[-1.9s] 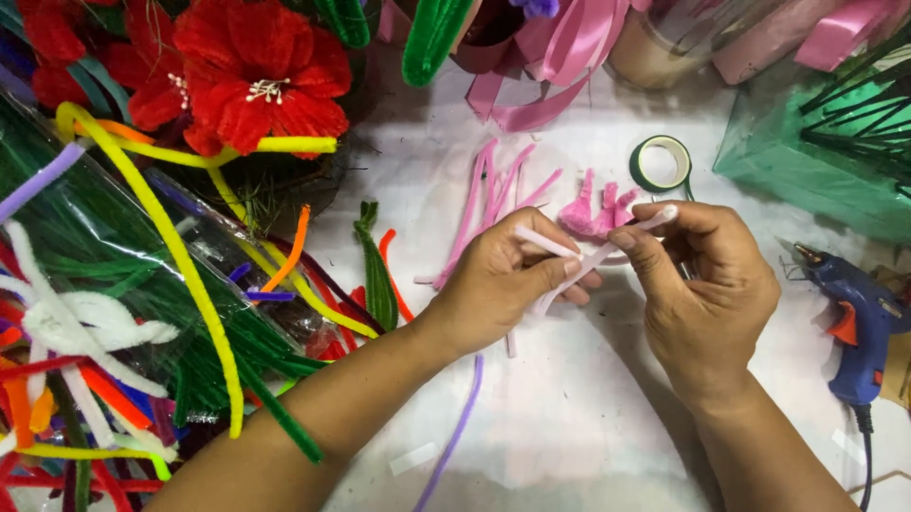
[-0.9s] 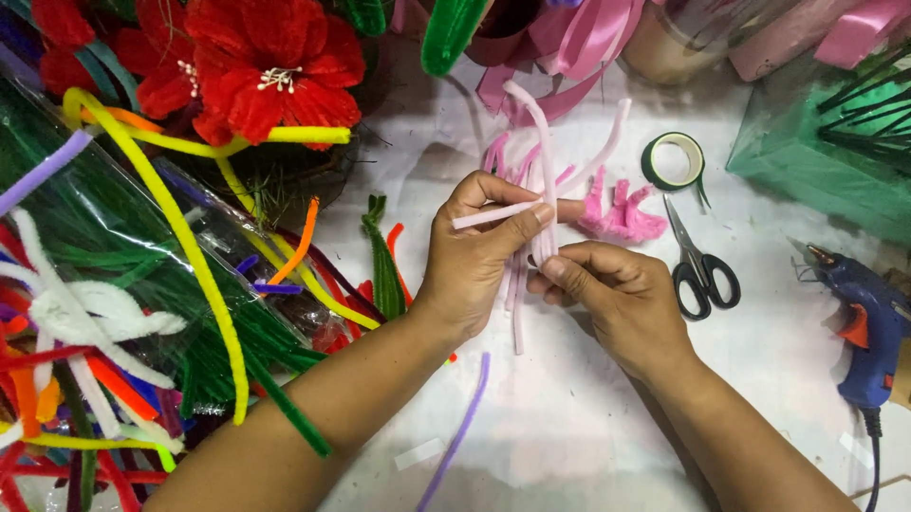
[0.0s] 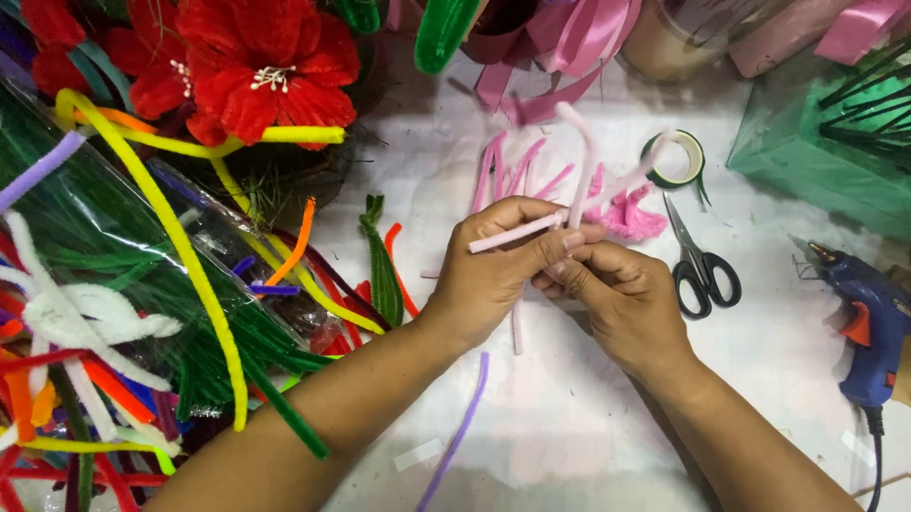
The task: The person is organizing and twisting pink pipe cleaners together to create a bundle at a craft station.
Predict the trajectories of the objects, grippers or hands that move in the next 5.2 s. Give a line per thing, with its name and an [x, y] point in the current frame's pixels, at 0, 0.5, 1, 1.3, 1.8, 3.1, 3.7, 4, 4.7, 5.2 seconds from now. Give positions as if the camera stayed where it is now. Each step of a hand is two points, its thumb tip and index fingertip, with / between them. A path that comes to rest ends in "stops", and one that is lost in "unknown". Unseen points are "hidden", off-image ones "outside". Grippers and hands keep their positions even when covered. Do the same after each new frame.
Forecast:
pale pink pipe cleaner bundle: [567, 219] [576, 228] [575, 222] [599, 269] [601, 277] [609, 275] [589, 245] [581, 238] [570, 226] [585, 242]
left hand: [588, 231]/[579, 216] [593, 238]/[596, 227] [572, 234]/[577, 237] [593, 279]/[592, 289] [598, 293]/[593, 301] [604, 290]/[609, 300] [591, 258]/[581, 266] [583, 245]/[573, 259] [569, 229]/[579, 239] [581, 241]/[607, 246]
right hand: [549, 262]/[543, 268] [548, 260]/[548, 278] [652, 242]/[643, 213] [628, 264]/[633, 257] [616, 256]/[623, 257] [627, 250]/[620, 246] [593, 254]/[607, 240] [590, 248]/[596, 239] [628, 230]/[648, 215] [598, 262]/[597, 276]

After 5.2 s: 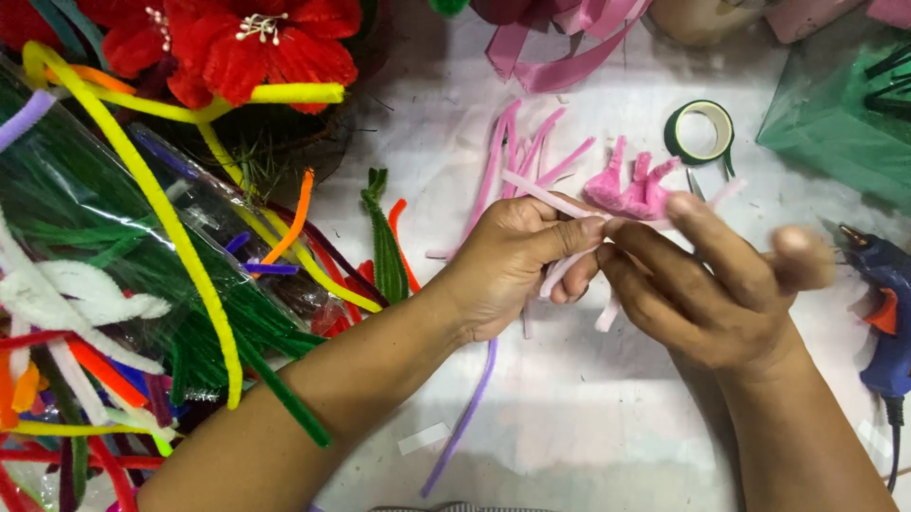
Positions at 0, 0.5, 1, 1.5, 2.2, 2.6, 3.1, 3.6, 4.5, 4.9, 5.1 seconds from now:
pale pink pipe cleaner bundle: [605, 223] [623, 240] [614, 227] [600, 227] [613, 223] [616, 217] [612, 221] [595, 203] [599, 204] [612, 212] [609, 220]
left hand: [602, 222]/[630, 228] [618, 247]/[619, 254] [608, 235]/[605, 238] [601, 232]/[601, 247] [618, 237]/[607, 239] [609, 239]/[609, 236] [600, 238]/[615, 231] [595, 218]/[604, 209] [598, 214]/[595, 203] [601, 215]/[601, 187] [579, 191]/[574, 167]
right hand: [618, 245]/[616, 260] [647, 224]/[656, 234] [654, 236]/[741, 194] [627, 224]/[625, 210] [624, 229]/[628, 225] [627, 220]/[637, 218] [627, 218]/[633, 223] [658, 213]/[729, 131] [611, 235]/[603, 231] [606, 242]/[604, 234] [607, 247]/[597, 238]

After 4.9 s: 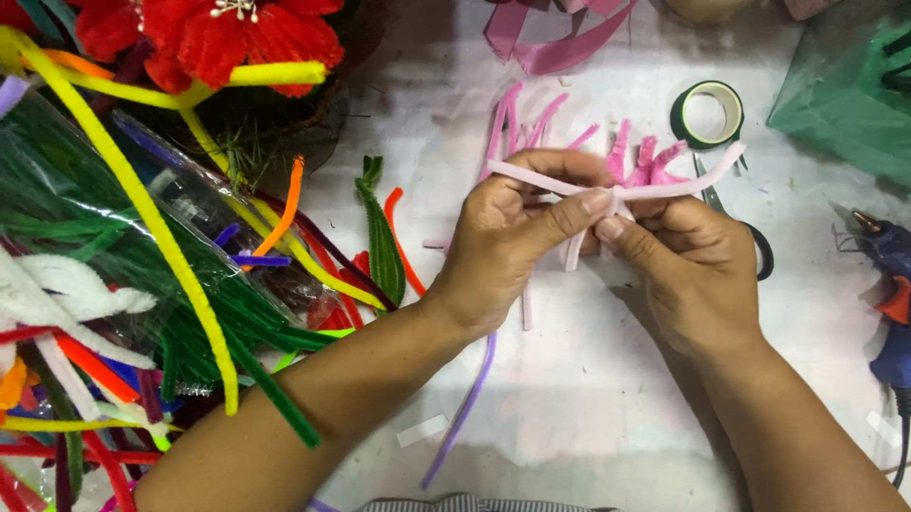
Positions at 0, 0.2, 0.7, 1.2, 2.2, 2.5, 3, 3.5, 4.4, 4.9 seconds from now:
pale pink pipe cleaner bundle: [612, 198] [609, 207] [608, 208] [606, 208] [595, 212] [592, 210] [605, 206] [605, 208] [589, 251] [580, 243]
left hand: [600, 201]/[600, 172] [577, 176]/[571, 151] [590, 200]/[591, 201] [595, 205]/[600, 198] [597, 205]/[595, 205] [590, 198]/[588, 196] [600, 207]/[601, 196] [601, 213]/[596, 211] [587, 245]/[584, 248] [584, 236]/[577, 240]
right hand: [606, 229]/[604, 221] [607, 234]/[596, 226] [616, 226]/[630, 209] [616, 224]/[600, 214] [608, 230]/[594, 222] [603, 243]/[601, 215] [605, 240]/[617, 212] [620, 209]/[621, 225] [594, 256]/[593, 263] [588, 257]/[578, 260]

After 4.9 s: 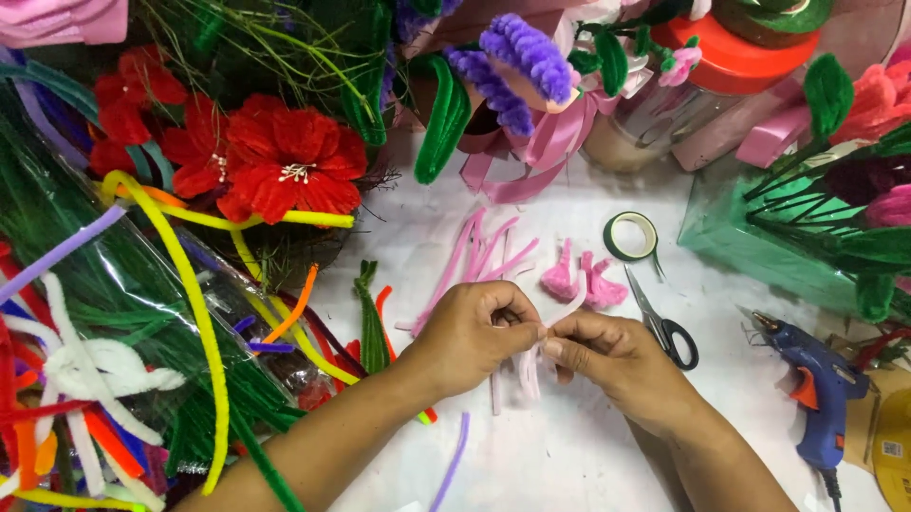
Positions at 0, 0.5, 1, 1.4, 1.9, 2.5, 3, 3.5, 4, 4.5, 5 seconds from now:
pale pink pipe cleaner bundle: [539, 337] [539, 347] [536, 347] [529, 359] [573, 305] [550, 324] [563, 345] [559, 348] [559, 342] stops
left hand: [541, 331]/[535, 335] [537, 329]/[536, 334] [537, 305]/[541, 323] [546, 328]/[525, 352] [505, 271]/[484, 260] [557, 336]/[558, 339] [569, 347]/[554, 355] [568, 344]/[559, 360] [563, 353]/[547, 348] [562, 349]/[556, 343] [559, 352]/[560, 348]
right hand: [547, 349]/[540, 352] [522, 366]/[525, 383] [522, 365]/[514, 382] [519, 382]/[515, 403] [555, 323]/[536, 325] [642, 337]/[646, 340] [575, 344]/[576, 354] [574, 352]/[576, 353] [575, 334]/[576, 350] [583, 333]/[569, 339] [583, 338]/[577, 344]

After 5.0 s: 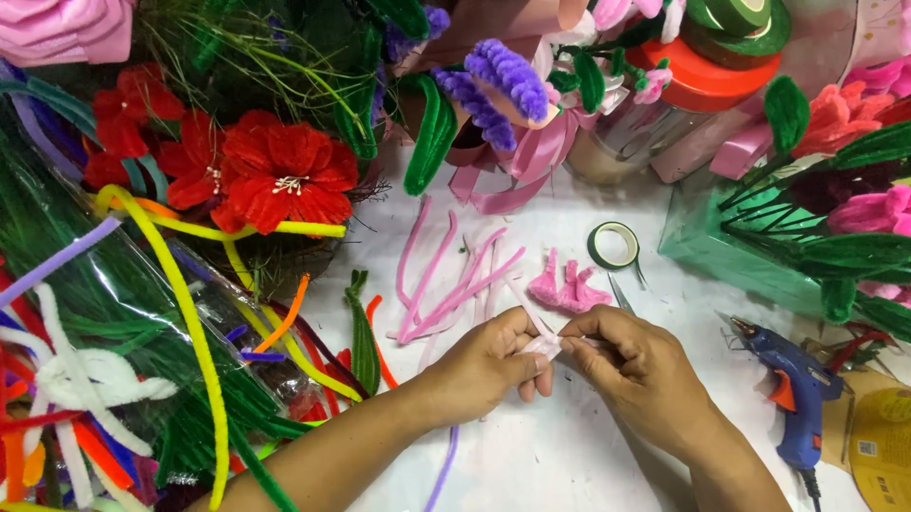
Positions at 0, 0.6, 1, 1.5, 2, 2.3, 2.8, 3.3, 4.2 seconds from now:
left hand: [545, 358]/[546, 355] [546, 360]/[556, 364] [542, 341]/[553, 353] [554, 341]/[554, 347] [548, 330]/[547, 346] [553, 333]/[553, 344] [550, 340]/[549, 347] [552, 348]/[542, 350] [552, 346]/[549, 335]
right hand: [568, 345]/[562, 351] [566, 340]/[565, 351] [578, 332]/[552, 323] [574, 333]/[563, 340] [552, 350]/[555, 332] [561, 346]/[559, 331] [566, 337]/[559, 338] [570, 334]/[569, 344] [570, 331]/[559, 308]

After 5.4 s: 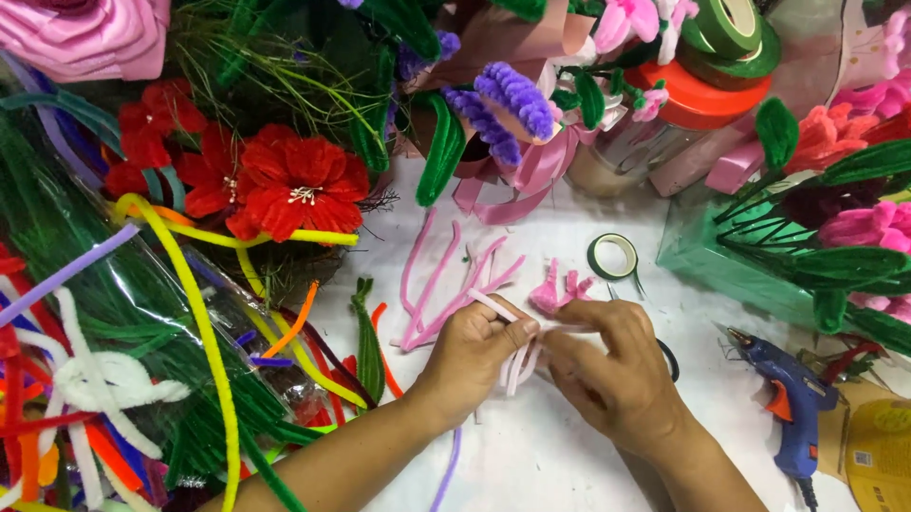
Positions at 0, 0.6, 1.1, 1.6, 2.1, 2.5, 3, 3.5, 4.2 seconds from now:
pale pink pipe cleaner bundle: [530, 337] [539, 346] [557, 341] [550, 352] [560, 352] [541, 347] [545, 346] [540, 334] [526, 333]
left hand: [534, 324]/[541, 324] [537, 329]/[535, 336] [544, 334]/[543, 334] [558, 369]/[543, 346] [561, 362]/[552, 353] [549, 345]/[543, 340] [550, 344]/[542, 339] [541, 343]/[547, 330] [529, 336]/[537, 342]
right hand: [554, 353]/[550, 337] [575, 355]/[561, 343] [579, 330]/[574, 333] [576, 345]/[566, 348] [574, 326]/[568, 324] [550, 354]/[554, 336] [570, 354]/[565, 341] [550, 350]/[559, 354] [554, 354]/[562, 345]

